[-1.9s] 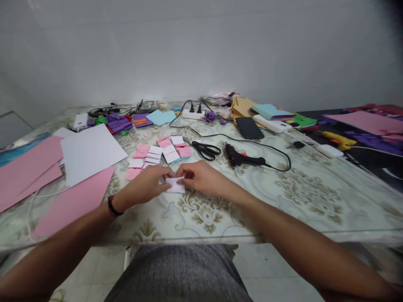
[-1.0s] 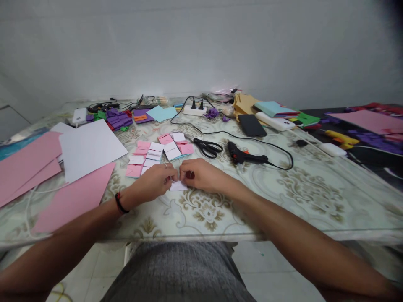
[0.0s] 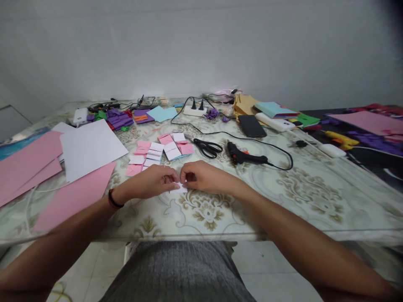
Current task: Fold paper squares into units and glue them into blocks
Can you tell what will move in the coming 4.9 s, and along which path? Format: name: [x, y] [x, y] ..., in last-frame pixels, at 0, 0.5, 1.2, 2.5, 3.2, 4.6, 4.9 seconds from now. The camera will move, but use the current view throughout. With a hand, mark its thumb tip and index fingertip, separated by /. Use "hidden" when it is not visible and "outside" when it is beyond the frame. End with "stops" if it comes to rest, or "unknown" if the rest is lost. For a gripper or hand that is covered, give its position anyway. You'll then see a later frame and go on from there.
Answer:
small white folded paper: [179, 188] [177, 187] [178, 188] [178, 190] [177, 182] [180, 182] [184, 179]
left hand: [177, 185]/[177, 186] [174, 187]/[173, 186] [177, 185]/[176, 186] [174, 184]/[174, 187] [172, 177]/[174, 181] [178, 180]/[176, 183] [181, 183]/[175, 180]
right hand: [186, 185]/[183, 184] [179, 187]/[181, 186] [182, 183]/[181, 186] [182, 186]/[180, 187] [182, 178]/[181, 180] [180, 171]/[180, 174] [183, 162]/[180, 159]

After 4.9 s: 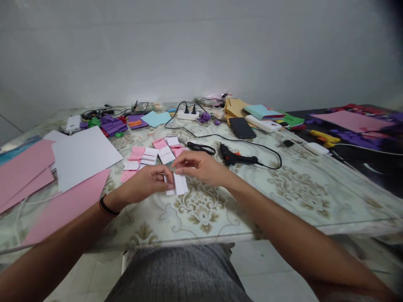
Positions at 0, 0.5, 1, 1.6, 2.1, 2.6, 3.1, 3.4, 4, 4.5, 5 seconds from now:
small white folded paper: [178, 184] [174, 175] [170, 174] [166, 163] [168, 163] [168, 168] [169, 173] [155, 165] [156, 161] stops
black-handled scissors: [198, 147] [195, 148] [197, 150] [185, 142] [186, 144] [181, 147] [178, 152] [184, 152] [189, 162] [189, 164] [190, 165]
left hand: [175, 188]/[170, 185] [172, 176]/[172, 165] [166, 175]/[162, 171] [160, 168]/[155, 162] [161, 170]/[156, 167] [159, 171]/[160, 169] [174, 173]/[175, 173] [161, 160]/[162, 161] [160, 157]/[158, 163] stops
right hand: [177, 166]/[174, 164] [200, 149]/[197, 146] [200, 157]/[201, 147] [179, 160]/[183, 147] [178, 161]/[183, 145] [175, 165]/[180, 149] [172, 169]/[176, 152] [178, 171]/[178, 158] [194, 176]/[188, 170] [195, 178]/[190, 173] [194, 179]/[193, 174]

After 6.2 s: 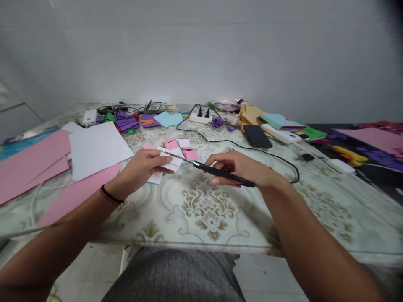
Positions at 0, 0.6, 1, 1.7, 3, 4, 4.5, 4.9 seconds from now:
small white folded paper: [171, 162] [169, 162] [169, 162] [170, 164] [171, 165] [171, 165] [173, 166] [177, 169]
left hand: [176, 158]/[170, 164] [174, 161]/[172, 162] [174, 160]/[170, 162] [174, 163]/[173, 164] [174, 163]/[174, 165] [174, 164]/[173, 165] [174, 164]/[170, 170] [178, 168]/[178, 170]

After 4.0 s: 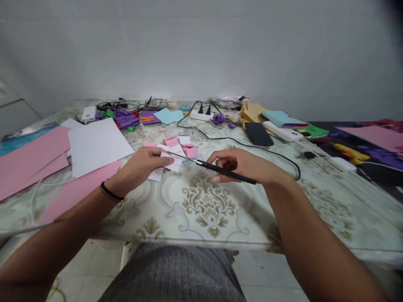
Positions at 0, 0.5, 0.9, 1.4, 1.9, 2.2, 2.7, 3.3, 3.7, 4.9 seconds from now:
small white folded paper: [172, 162] [173, 163] [177, 166] [177, 166] [177, 166] [177, 165] [178, 164] [183, 161] [186, 161] [186, 166]
black-handled scissors: [208, 166] [207, 165] [204, 168] [203, 167] [202, 167] [202, 167] [207, 150] [211, 154] [216, 153] [216, 153]
left hand: [175, 161]/[173, 162] [175, 161]/[171, 167] [178, 165]/[178, 167] [179, 166]/[180, 162] [179, 166]/[180, 162] [179, 166]/[180, 162] [180, 166]/[179, 162] [177, 163]/[180, 161] [178, 165]/[182, 163] [180, 160]/[183, 158]
right hand: [209, 181]/[208, 170] [208, 181]/[206, 170] [204, 184]/[203, 172] [204, 185]/[203, 172] [203, 183]/[202, 172] [203, 183]/[203, 173] [202, 163]/[205, 156] [216, 156]/[213, 150] [198, 158]/[194, 152] [190, 169]/[189, 160]

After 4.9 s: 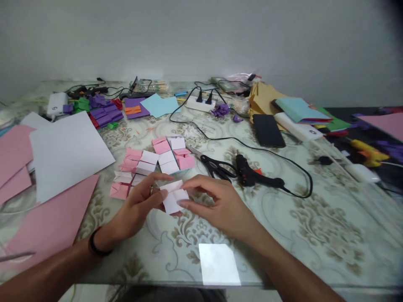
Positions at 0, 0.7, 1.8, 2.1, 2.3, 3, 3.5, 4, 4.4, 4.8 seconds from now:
small white folded paper: [174, 197] [183, 210] [178, 215] [181, 216] [180, 217] [174, 215] [174, 214] [166, 209] [175, 197] [172, 201]
left hand: [167, 189]/[171, 179] [171, 204]/[173, 205] [173, 205]/[171, 217] [172, 205]/[172, 215] [171, 204]/[174, 211] [168, 198]/[166, 209] [168, 197]/[165, 209] [165, 191]/[158, 206] [168, 198]/[171, 190] [169, 201]/[175, 191]
right hand: [179, 203]/[178, 191] [184, 204]/[186, 208] [172, 205]/[179, 213] [178, 204]/[183, 212] [179, 202]/[184, 210] [183, 192]/[186, 206] [174, 201]/[179, 202] [177, 214]/[167, 204] [176, 199]/[183, 197] [179, 201]/[180, 193]

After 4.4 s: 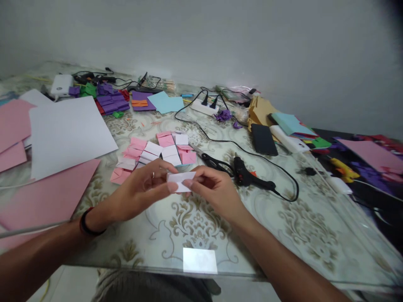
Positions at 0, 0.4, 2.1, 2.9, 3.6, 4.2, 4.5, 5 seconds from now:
small white folded paper: [181, 182] [178, 185] [177, 184] [177, 195] [178, 182] [179, 188] [179, 187] [180, 182]
right hand: [181, 184]/[187, 184] [186, 184]/[186, 179] [181, 185]/[179, 179] [179, 189]/[180, 194] [182, 182]/[179, 178] [183, 187]/[185, 188] [185, 185]/[185, 187] [188, 192]/[189, 189]

